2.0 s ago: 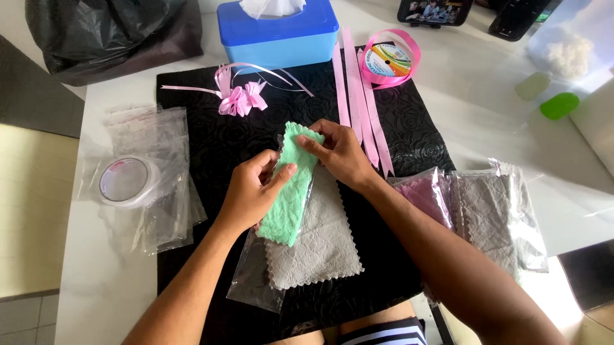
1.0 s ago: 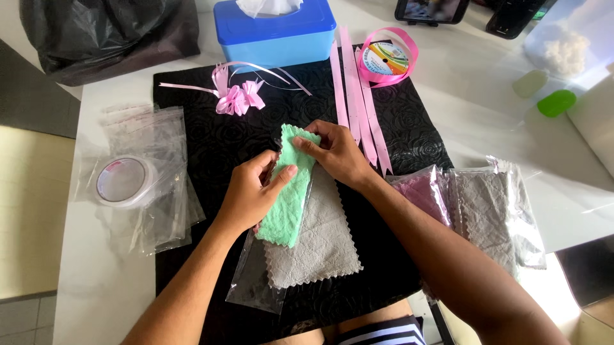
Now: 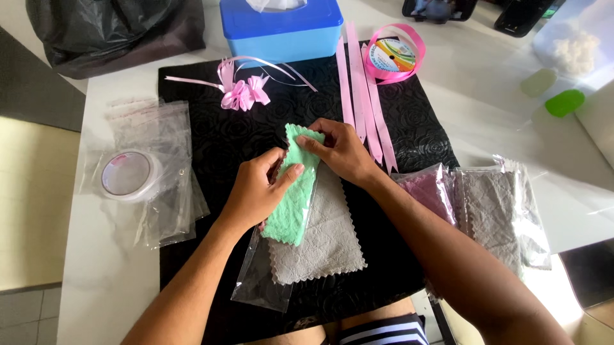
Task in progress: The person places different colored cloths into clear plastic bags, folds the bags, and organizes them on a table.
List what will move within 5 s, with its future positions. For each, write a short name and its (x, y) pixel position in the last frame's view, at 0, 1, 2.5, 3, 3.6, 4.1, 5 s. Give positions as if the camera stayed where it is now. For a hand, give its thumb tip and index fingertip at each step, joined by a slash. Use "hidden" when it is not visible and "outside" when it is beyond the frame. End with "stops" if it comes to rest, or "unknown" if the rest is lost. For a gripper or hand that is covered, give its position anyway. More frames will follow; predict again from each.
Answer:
left hand: (297, 164)/(284, 180) (298, 165)/(288, 177) (299, 169)/(292, 169) (299, 168)/(289, 176) stops

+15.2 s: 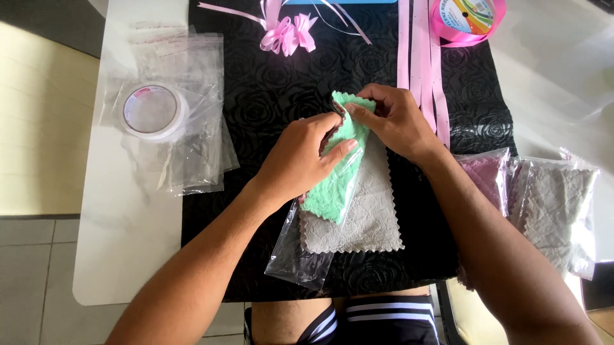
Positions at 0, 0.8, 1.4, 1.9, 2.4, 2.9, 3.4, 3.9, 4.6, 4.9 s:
left hand: (355, 143)/(342, 131) (353, 144)/(342, 134) (353, 144)/(342, 130) (353, 146)/(340, 139) (353, 145)/(339, 141) (353, 146)/(341, 139) (353, 145)/(337, 143) (353, 146)/(338, 141) (354, 148)/(345, 134) (354, 149)/(341, 139)

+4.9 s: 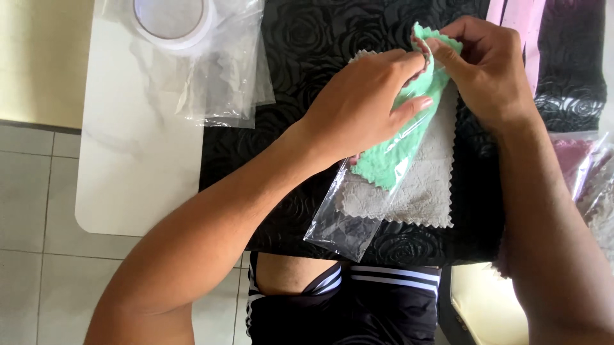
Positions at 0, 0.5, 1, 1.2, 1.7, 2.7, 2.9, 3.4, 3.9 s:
mint green cloth: (406, 109) (410, 105) (451, 52) (451, 46) outside outside outside outside (459, 107)
clear plastic bag: (373, 161) (373, 157) (374, 128) (368, 123) (372, 120) (366, 107) (366, 110) (368, 109) (374, 101)
left hand: (427, 103)/(414, 87) (433, 88)/(405, 89) (438, 57)/(420, 59) (433, 55)/(419, 52) (430, 57)/(414, 60) (419, 24)/(414, 36) (421, 24)/(416, 39) (422, 24)/(414, 40) outside
right hand: (422, 42)/(427, 53) (439, 32)/(434, 47) outside/(499, 15) (486, 10)/outside outside outside outside outside (419, 58)/(434, 76)

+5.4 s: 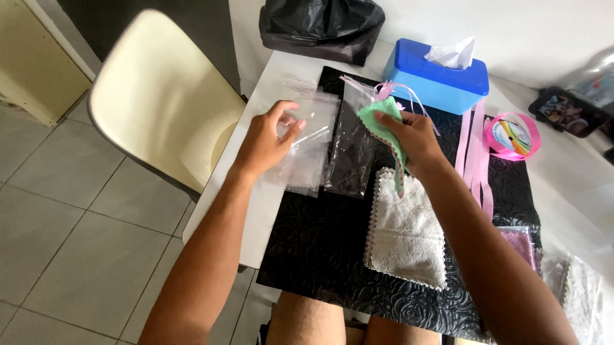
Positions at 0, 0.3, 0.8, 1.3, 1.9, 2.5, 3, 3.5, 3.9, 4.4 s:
mint green cloth: (390, 138) (405, 133) (377, 136) (378, 137) (410, 128) (393, 128) (354, 148) (334, 152) (348, 154) (399, 182)
clear plastic bag: (353, 142) (359, 129) (345, 148) (343, 147) (355, 124) (347, 111) (321, 149) (307, 146) (304, 145) hidden
left hand: (304, 125)/(298, 109) (307, 122)/(311, 133) (297, 145)/(296, 133) (281, 136)/(265, 118) (307, 118)/(330, 119) (307, 184)/(310, 166) (289, 146)/(288, 141) (290, 134)/(286, 133) (294, 134)/(292, 132) (390, 172)/(388, 169)
right hand: (376, 114)/(379, 120) (389, 103)/(386, 116) (359, 109)/(361, 120) (364, 110)/(363, 118) (406, 97)/(397, 107) (378, 87)/(376, 97) (340, 127)/(347, 129) (322, 129)/(327, 128) (348, 129)/(348, 133) (403, 150)/(413, 141)

